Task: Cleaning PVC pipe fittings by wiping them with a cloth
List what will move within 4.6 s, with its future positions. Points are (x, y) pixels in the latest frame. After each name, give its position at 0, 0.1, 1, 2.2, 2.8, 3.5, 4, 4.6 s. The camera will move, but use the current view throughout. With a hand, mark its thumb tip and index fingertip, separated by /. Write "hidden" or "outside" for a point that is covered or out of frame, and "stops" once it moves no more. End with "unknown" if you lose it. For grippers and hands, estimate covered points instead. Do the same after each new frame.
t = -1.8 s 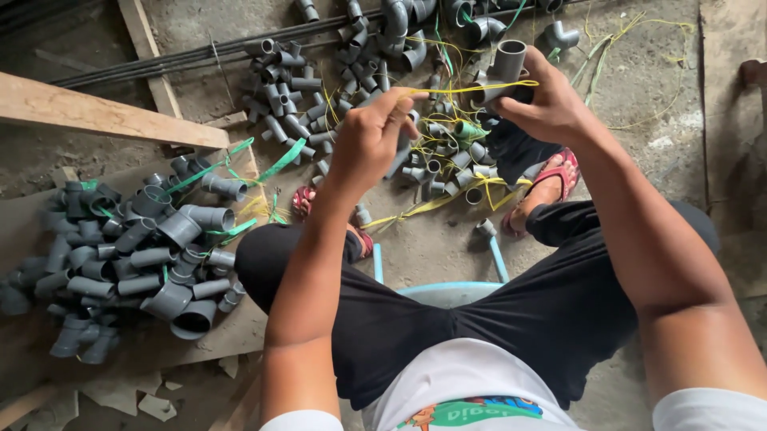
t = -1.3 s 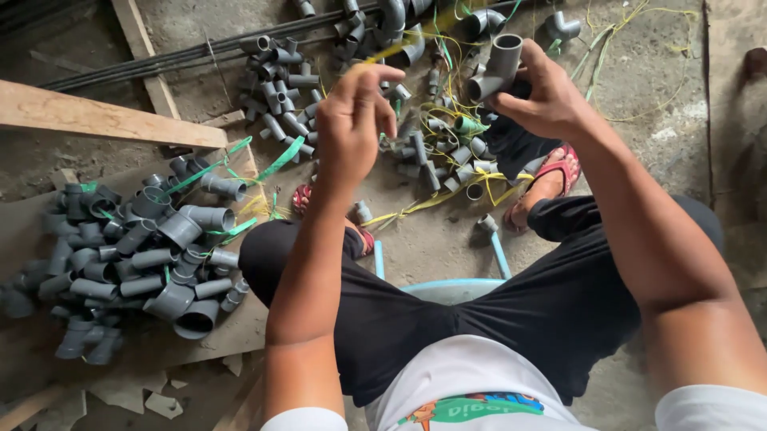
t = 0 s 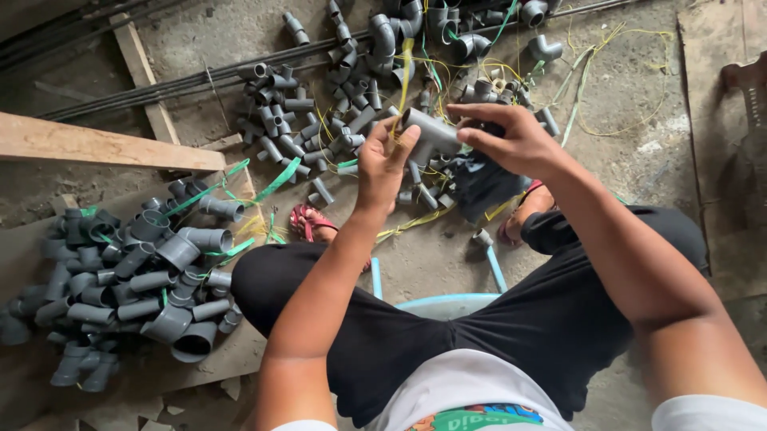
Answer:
gray PVC tee fitting: (430, 134) (424, 138) (420, 144) hidden hidden (445, 125) (424, 150) (442, 143)
dark blue-gray cloth: (485, 182) (491, 166) (444, 138) (445, 149) (434, 148) (466, 125) (454, 141) (455, 155)
yellow plastic string: (404, 86) (394, 87) (393, 108) (395, 123) (377, 100) hidden hidden hidden
left hand: (417, 128)/(411, 116) (413, 131)/(406, 122) (428, 147)/(423, 144) (423, 155)/(421, 147) (418, 135)/(413, 136) (453, 159)/(432, 144) (435, 158)/(431, 150) (429, 150)/(429, 148)
right hand: (457, 134)/(448, 108) (476, 110)/(465, 97) (454, 137)/(453, 122) (451, 140)/(440, 106) (422, 163)/(415, 137) (464, 94)/(458, 118) (438, 155)/(438, 127) (454, 121)/(456, 143)

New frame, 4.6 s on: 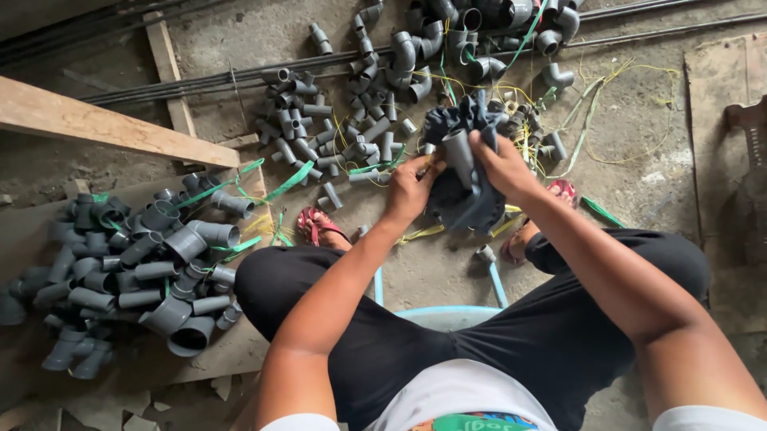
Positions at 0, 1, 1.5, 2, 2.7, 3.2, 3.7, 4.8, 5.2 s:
gray PVC tee fitting: (458, 156) (447, 159) (446, 150) (452, 141) (461, 129) (444, 155) (438, 153) (426, 135) (423, 132)
dark blue-gray cloth: (470, 168) (476, 156) (474, 147) (463, 166) (469, 155) (461, 146) (465, 149) (458, 172) (466, 152)
yellow plastic string: hidden hidden (413, 116) (411, 106) (423, 119) (420, 95) hidden hidden (358, 128)
left hand: (444, 161)/(444, 160) (458, 176)/(442, 171) (440, 155)/(439, 142) (439, 157)/(433, 136) (483, 190)/(458, 165) (426, 133)/(436, 146) (458, 171)/(446, 140) (429, 154)/(419, 149) (426, 146)/(404, 122)
right hand: (471, 136)/(471, 157) (467, 136)/(467, 141) (509, 111)/(468, 119) (454, 158)/(456, 126) (493, 121)/(476, 126) (459, 150)/(465, 131) (460, 137)/(470, 124) (450, 169)/(460, 132) (489, 145)/(492, 116)

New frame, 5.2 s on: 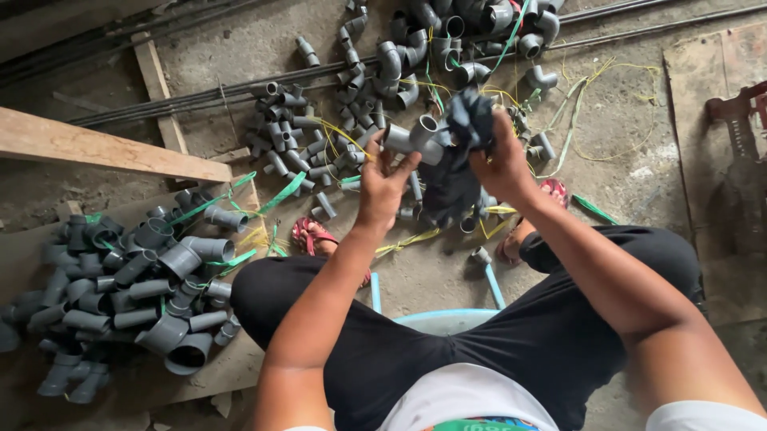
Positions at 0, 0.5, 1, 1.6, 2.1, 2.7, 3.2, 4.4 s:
gray PVC tee fitting: (413, 140) (409, 143) (418, 166) (425, 171) (427, 156) (419, 170) (443, 174) (425, 182)
dark blue-gray cloth: (457, 158) (453, 172) (456, 169) (461, 203) (457, 212) (465, 161) (468, 223) (469, 206)
yellow plastic string: (349, 139) (352, 134) (366, 135) (390, 128) (393, 132) (396, 136) (431, 176) (403, 116)
left hand: (417, 154)/(394, 131) (408, 152)/(404, 140) (412, 163)/(409, 182) (434, 179)/(431, 157) (433, 175)/(419, 142) (416, 163)/(407, 183) (443, 187)/(443, 158) (427, 165)/(424, 176)
right hand: (478, 150)/(480, 122) (461, 174)/(444, 141) (471, 184)/(446, 175) (474, 197)/(440, 184) (471, 201)/(440, 165) (465, 181)/(447, 180) (475, 198)/(447, 168) (475, 207)/(452, 191)

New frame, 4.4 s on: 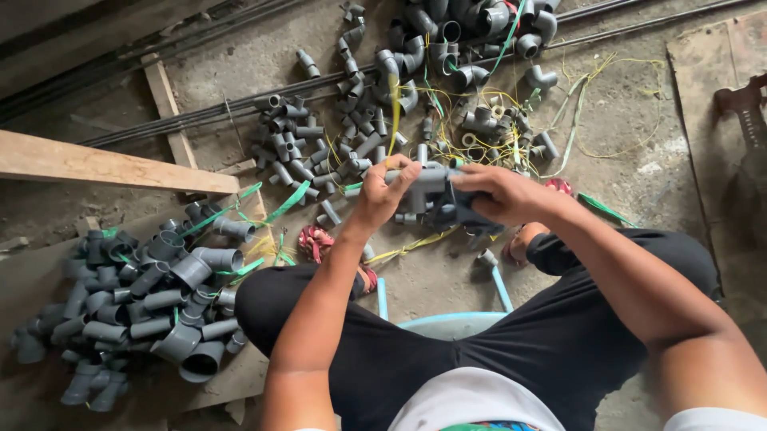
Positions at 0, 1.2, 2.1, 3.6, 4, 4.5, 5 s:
gray PVC tee fitting: (418, 183) (419, 174) (427, 171) (422, 178) (413, 154) (424, 159) (419, 171)
dark blue-gray cloth: (464, 206) (463, 215) (463, 198) (451, 196) (459, 160) (459, 159) (444, 180)
yellow plastic string: (394, 120) (421, 176) (375, 129) hidden (335, 134) (407, 127) (393, 123)
left hand: (420, 166)/(418, 177) (429, 182)/(413, 164) (418, 169)/(419, 176) (400, 159)/(420, 181) (390, 158)/(395, 149) (433, 170)/(423, 156) (430, 173)/(417, 153)
right hand: (471, 206)/(446, 191) (446, 207)/(434, 184) (451, 205)/(449, 187) (418, 195)/(419, 162) (483, 150)/(466, 103) (452, 145)/(473, 79) (443, 199)/(438, 152)

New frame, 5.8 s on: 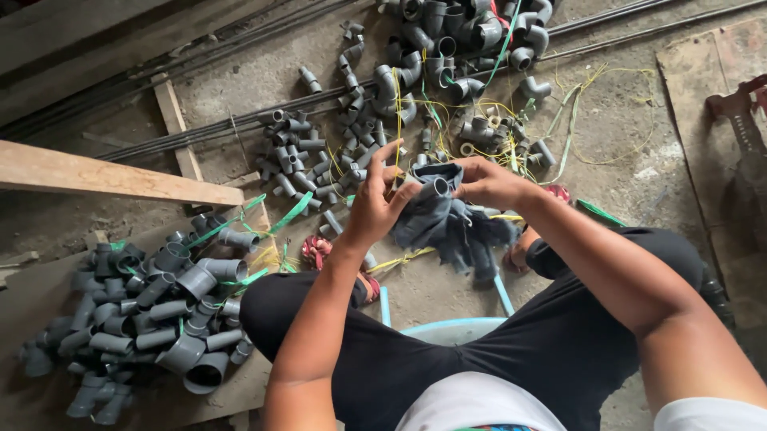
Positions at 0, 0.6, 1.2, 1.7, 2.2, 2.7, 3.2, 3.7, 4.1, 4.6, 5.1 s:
gray PVC tee fitting: (429, 188) (442, 145) (446, 136) (401, 151) (419, 182) (423, 187) (428, 192) (433, 198) (415, 177) (418, 171) (420, 171)
dark blue-gray cloth: (449, 224) (449, 202) (451, 190) (452, 170) (432, 174) (432, 169) (438, 187) (467, 206) (455, 207) (455, 201) (457, 209)
yellow plastic string: (398, 126) (396, 143) (400, 123) (376, 125) hidden hidden hidden (455, 270) (424, 241) (449, 237) (444, 231)
left hand: (415, 184)/(396, 144) (405, 165)/(404, 149) (403, 169)/(406, 142) (397, 159)/(387, 148) (429, 191)/(428, 181) (410, 169)/(417, 177) (415, 180)/(412, 181) (416, 182)/(426, 195) (385, 162)/(412, 188) (389, 163)/(405, 177) (398, 165)/(406, 167)
right hand: (431, 204)/(424, 197) (446, 163)/(437, 157) (448, 160)/(449, 135) (465, 158)/(449, 117) (425, 187)/(436, 151) (437, 201)/(435, 144) (433, 211)/(451, 176) (439, 192)/(445, 200) (441, 206)/(435, 183) (448, 202)/(441, 174) (461, 198)/(445, 183)

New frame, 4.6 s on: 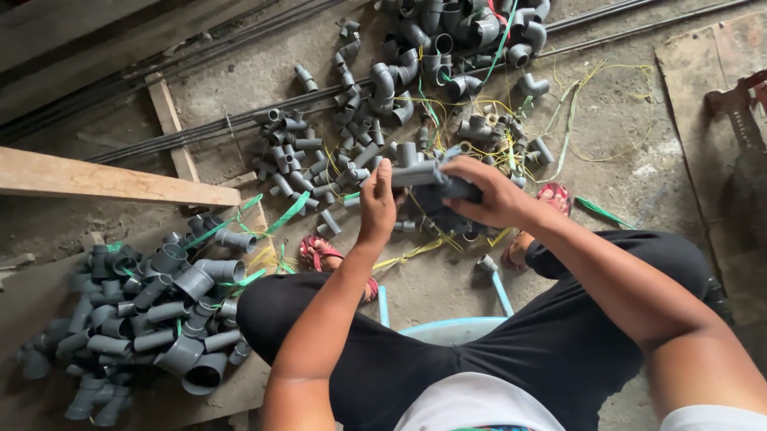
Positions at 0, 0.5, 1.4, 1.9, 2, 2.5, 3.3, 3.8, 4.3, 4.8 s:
gray PVC tee fitting: (413, 171) (415, 171) (418, 171) (422, 191) (420, 190) (412, 184) (476, 122) (487, 134) (456, 155) (426, 160)
dark blue-gray cloth: (451, 201) (453, 209) (457, 205) (474, 162) (475, 162) (501, 148) (499, 181) (499, 181) (499, 181) hidden
yellow plastic string: (446, 237) (440, 231) (435, 251) (432, 263) (421, 268) (400, 246) (406, 141) (428, 153) (420, 175) (406, 179)
left hand: (384, 163)/(401, 178) (393, 166)/(401, 167) (394, 169)/(404, 164) (405, 172)/(411, 207) (408, 167)/(418, 206) (399, 167)/(411, 210) (386, 160)/(390, 150) (399, 174)/(405, 166) (412, 177)/(409, 178) (410, 179)/(410, 176)
right hand: (444, 203)/(436, 175) (457, 198)/(440, 183) (464, 201)/(443, 182) (467, 190)/(449, 181) (467, 197)/(447, 178) (502, 158)/(484, 140) (501, 107)/(491, 104) (510, 104)/(497, 114) (476, 121)/(466, 120) (447, 132)/(442, 132)

